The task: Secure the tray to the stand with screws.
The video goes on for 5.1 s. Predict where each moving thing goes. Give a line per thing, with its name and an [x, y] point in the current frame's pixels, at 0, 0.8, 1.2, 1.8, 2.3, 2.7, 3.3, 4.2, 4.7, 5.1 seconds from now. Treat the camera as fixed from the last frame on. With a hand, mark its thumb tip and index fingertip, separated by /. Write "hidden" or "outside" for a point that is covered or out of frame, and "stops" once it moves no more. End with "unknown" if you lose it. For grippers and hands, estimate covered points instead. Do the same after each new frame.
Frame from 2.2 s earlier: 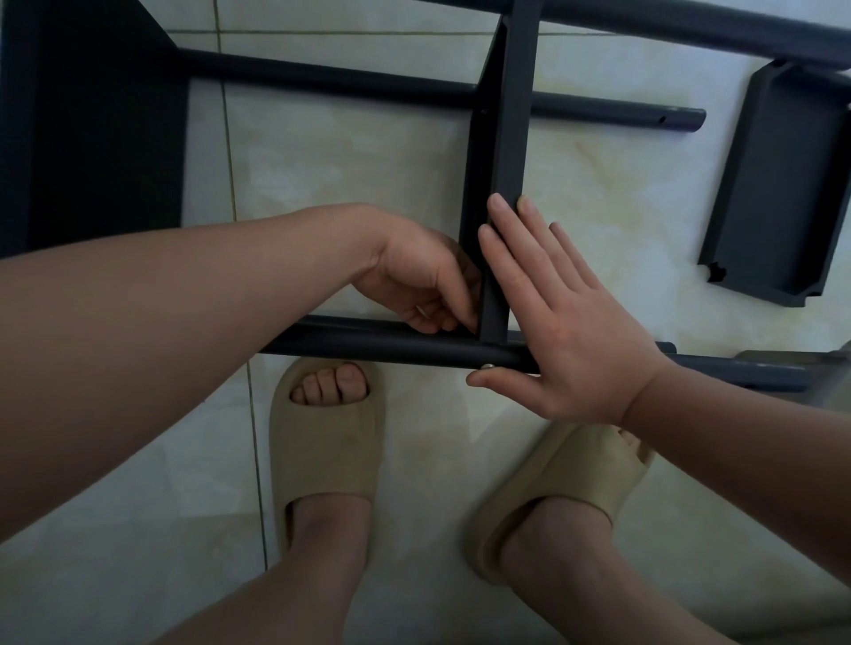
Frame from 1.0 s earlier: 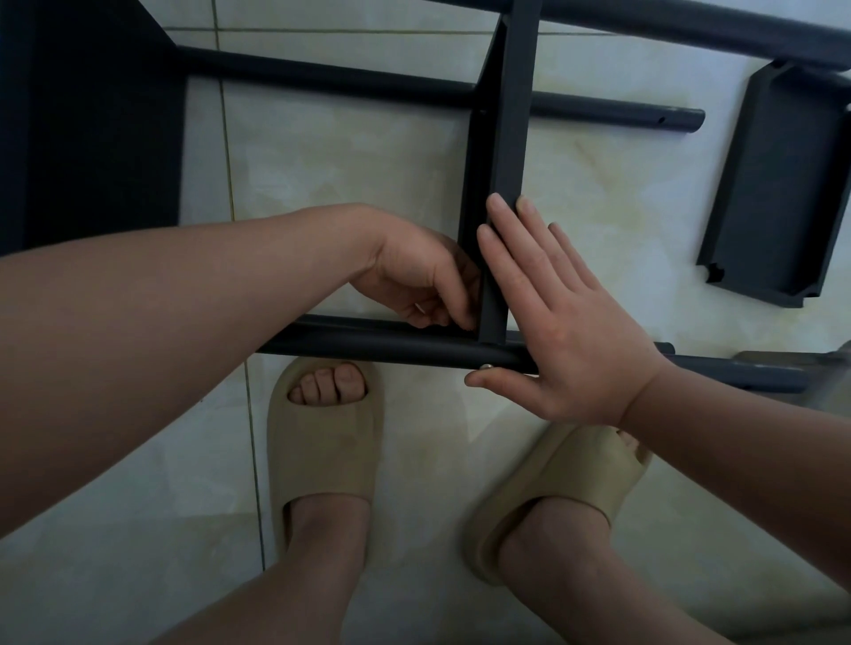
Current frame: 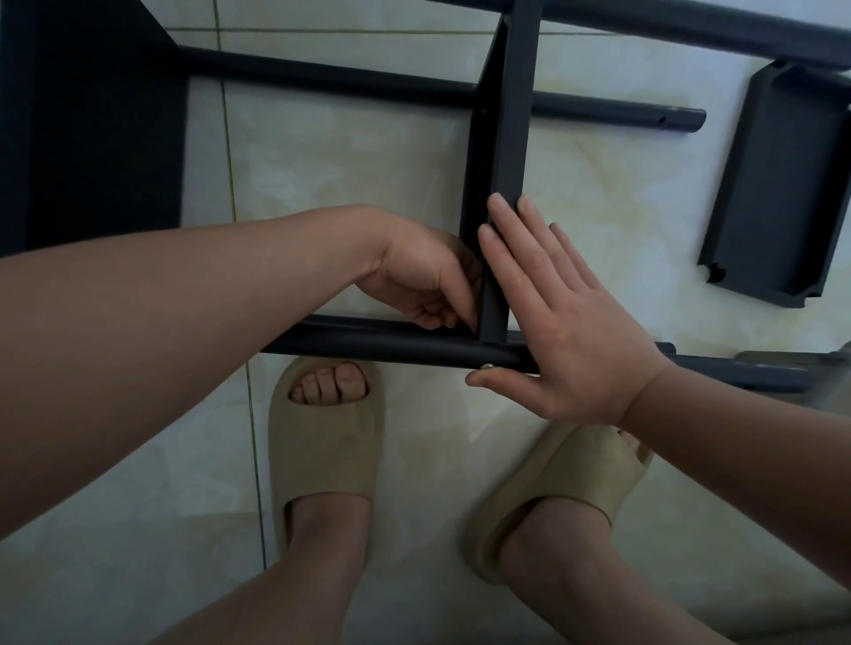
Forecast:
black metal stand with shelves: [499, 157] [499, 156] [499, 156] [499, 156] [499, 157] [500, 156] [499, 155] [524, 186] [535, 177] [515, 47]
left hand: [470, 329]/[491, 321] [469, 331]/[482, 327] [466, 327]/[483, 324] [472, 330]/[484, 328] [474, 323]/[485, 335] [469, 329]/[485, 328] [461, 324]/[485, 325] [443, 243]/[483, 257] [452, 15]/outside outside
right hand: [464, 358]/[492, 226] [463, 358]/[494, 225] [463, 359]/[493, 224] [463, 358]/[494, 225] [462, 358]/[492, 226] [463, 358]/[494, 225] [463, 360]/[490, 226] [634, 354]/[667, 145] [748, 192]/outside outside

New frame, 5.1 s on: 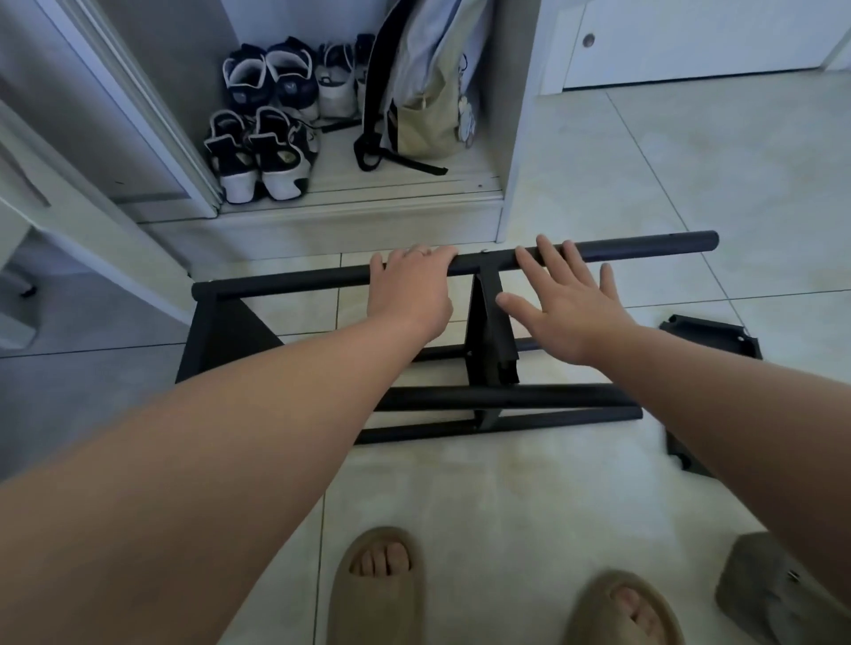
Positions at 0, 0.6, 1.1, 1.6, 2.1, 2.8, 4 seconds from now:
left hand: [430, 283]/[452, 251] [503, 333]/[487, 358] [505, 349]/[486, 360] [484, 345]/[471, 358] [626, 416]/[601, 354] [806, 628]/[769, 565] [694, 504]/[679, 472]
right hand: [502, 292]/[520, 247] [528, 387]/[531, 374] [540, 386]/[543, 376] [543, 379]/[543, 367] [781, 524]/[772, 426] outside/[840, 584] outside

